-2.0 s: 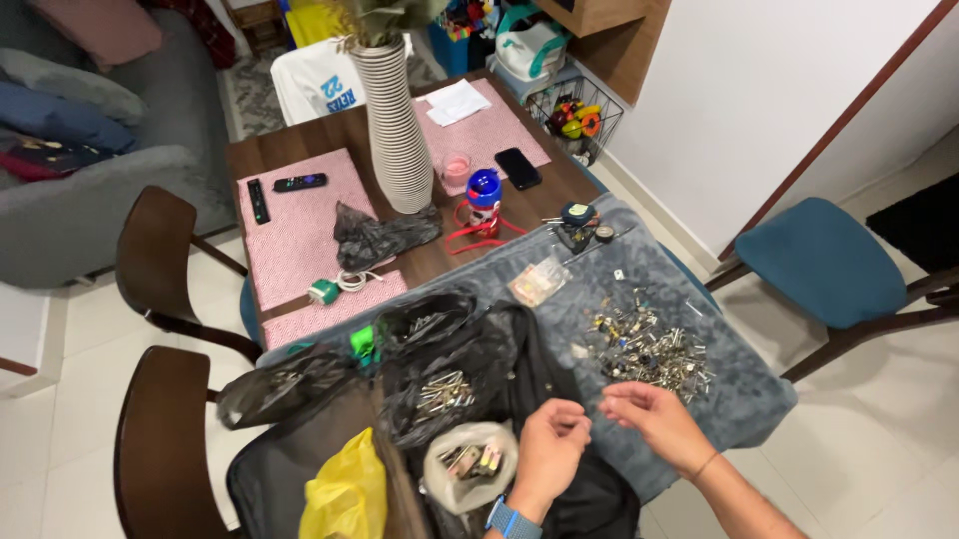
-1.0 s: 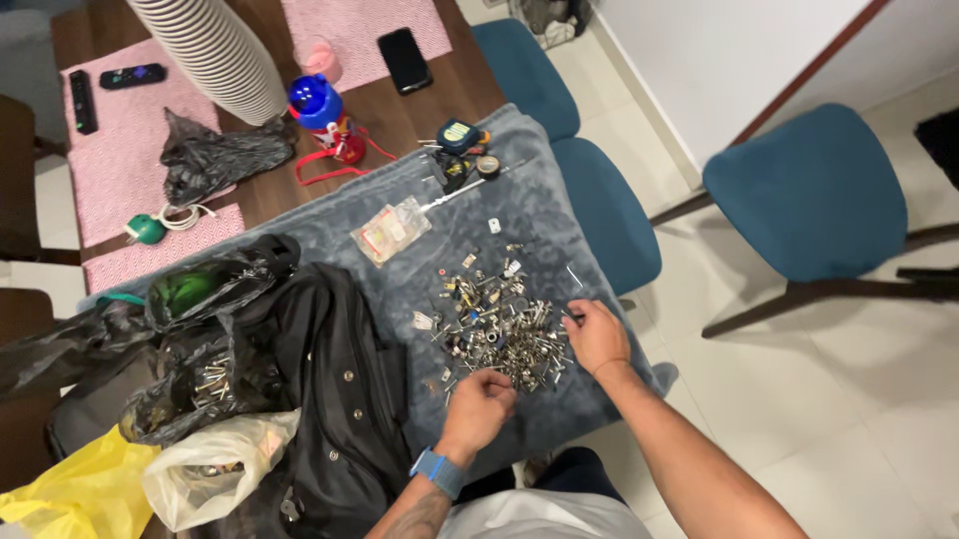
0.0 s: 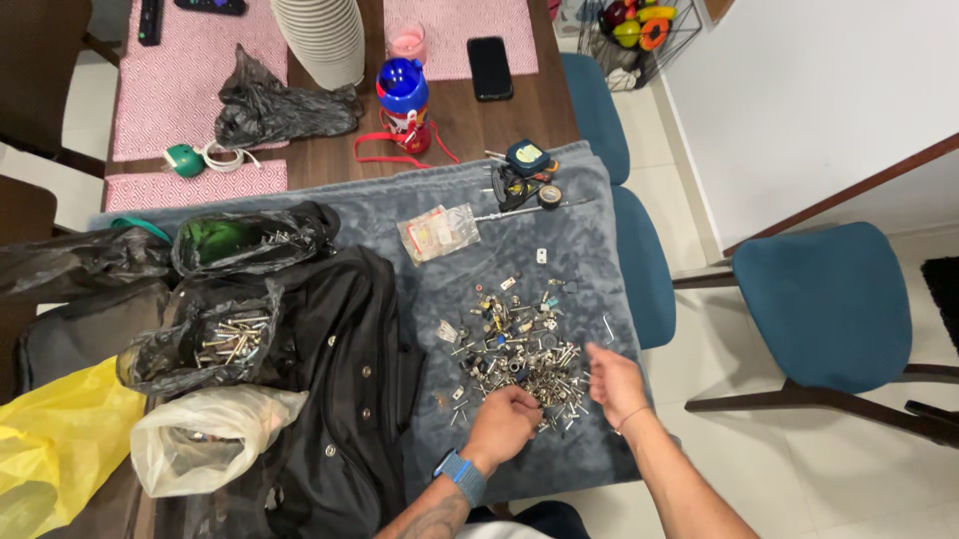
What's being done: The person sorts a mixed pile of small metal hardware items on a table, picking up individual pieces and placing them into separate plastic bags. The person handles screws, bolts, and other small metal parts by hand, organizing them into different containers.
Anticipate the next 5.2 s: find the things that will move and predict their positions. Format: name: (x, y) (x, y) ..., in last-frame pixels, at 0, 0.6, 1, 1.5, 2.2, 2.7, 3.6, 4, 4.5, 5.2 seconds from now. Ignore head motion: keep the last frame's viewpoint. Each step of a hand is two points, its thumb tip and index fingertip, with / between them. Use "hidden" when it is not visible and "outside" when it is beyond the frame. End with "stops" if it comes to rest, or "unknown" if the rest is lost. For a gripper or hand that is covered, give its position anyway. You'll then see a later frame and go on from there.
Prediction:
left hand: (538, 414)/(535, 409) (536, 415)/(533, 408) (539, 416)/(536, 410) (536, 416)/(532, 410) (527, 417)/(526, 412) (550, 365)/(541, 357) (532, 376)/(525, 360) (531, 375)/(532, 365) (525, 375)/(528, 373) (517, 381)/(520, 379)
right hand: (583, 347)/(580, 359) (571, 358)/(577, 350) (572, 363)/(572, 352) (598, 346)/(590, 341) (589, 356)/(587, 355) (564, 363)/(568, 356) (581, 350)/(585, 340) (567, 354)/(571, 337) (579, 355)/(582, 357) (551, 348)/(556, 346)

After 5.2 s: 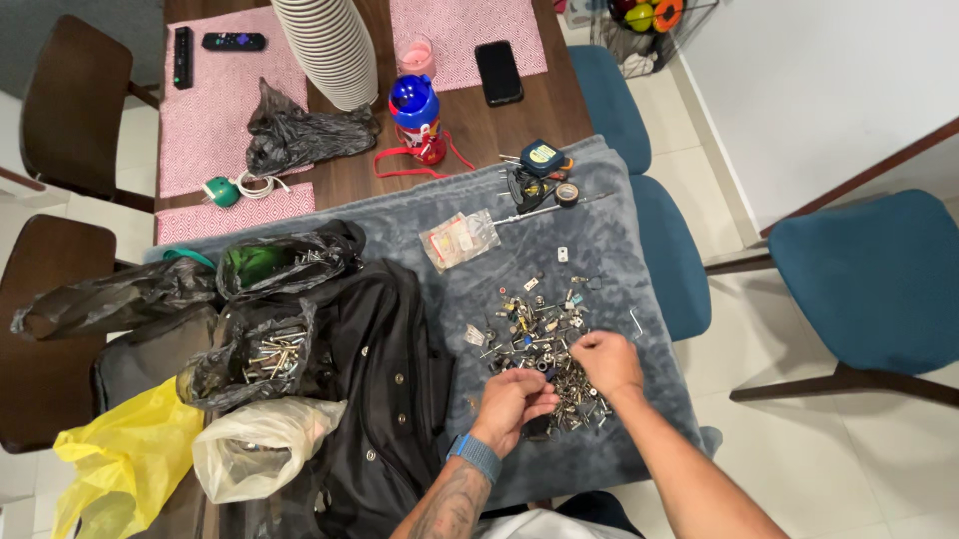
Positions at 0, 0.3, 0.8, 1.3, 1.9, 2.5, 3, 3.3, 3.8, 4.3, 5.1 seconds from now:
handful of silver bolts: hidden hidden hidden hidden (581, 360) (459, 399) (304, 365) hidden hidden hidden hidden
left hand: (539, 379)/(542, 377) (547, 378)/(550, 377) (534, 382)/(537, 381) (532, 379)/(535, 378) (506, 351)/(522, 348) (379, 405)/(377, 389) (174, 396)/(166, 389) (233, 373)/(219, 362) (197, 416)/(194, 406) (424, 439)/(428, 425) (543, 445)/(549, 396)
right hand: (573, 344)/(579, 341) (561, 345)/(569, 339) (556, 345)/(560, 333) (543, 339)/(556, 334) (597, 333)/(563, 338) (479, 352)/(433, 366) (301, 325)/(290, 344) (281, 304)/(277, 316) (348, 412)/(340, 408) (500, 439)/(507, 428) (611, 407)/(608, 393)

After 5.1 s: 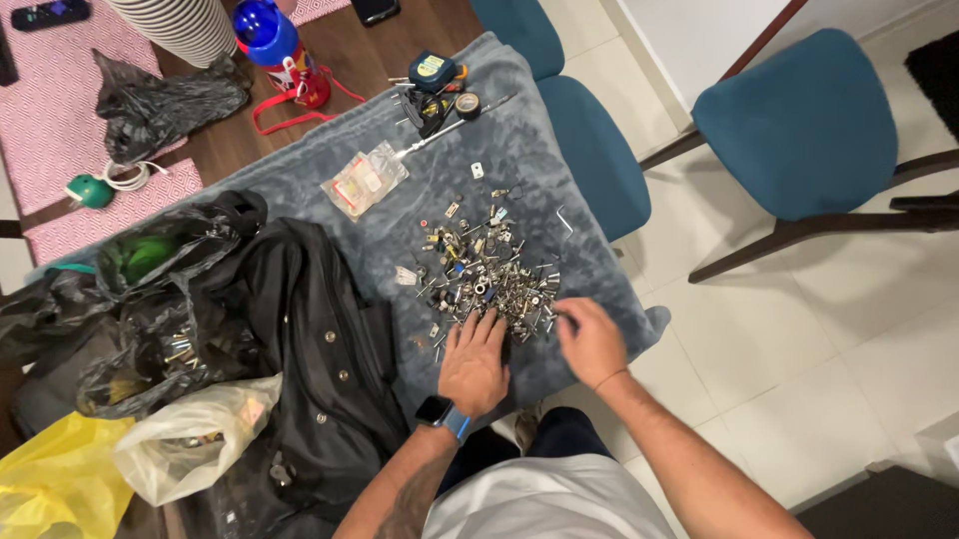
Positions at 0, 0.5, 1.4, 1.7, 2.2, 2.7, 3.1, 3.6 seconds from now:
few small silver screws: hidden (560, 286) (582, 314) (589, 324) (567, 324) (546, 323) (558, 309) (550, 315)
left hand: (503, 369)/(499, 321) (506, 350)/(501, 331) (519, 358)/(510, 347) (527, 361)/(519, 350) (528, 364)/(519, 354) (521, 367)/(513, 359) (521, 359)/(517, 353) (531, 345)/(528, 338)
right hand: (561, 317)/(556, 305) (556, 289)/(559, 282) (570, 309)/(567, 306) (583, 302)/(580, 308) (540, 336)/(560, 326) (540, 332)/(560, 329) (562, 308)/(575, 320) (554, 315)/(560, 318)

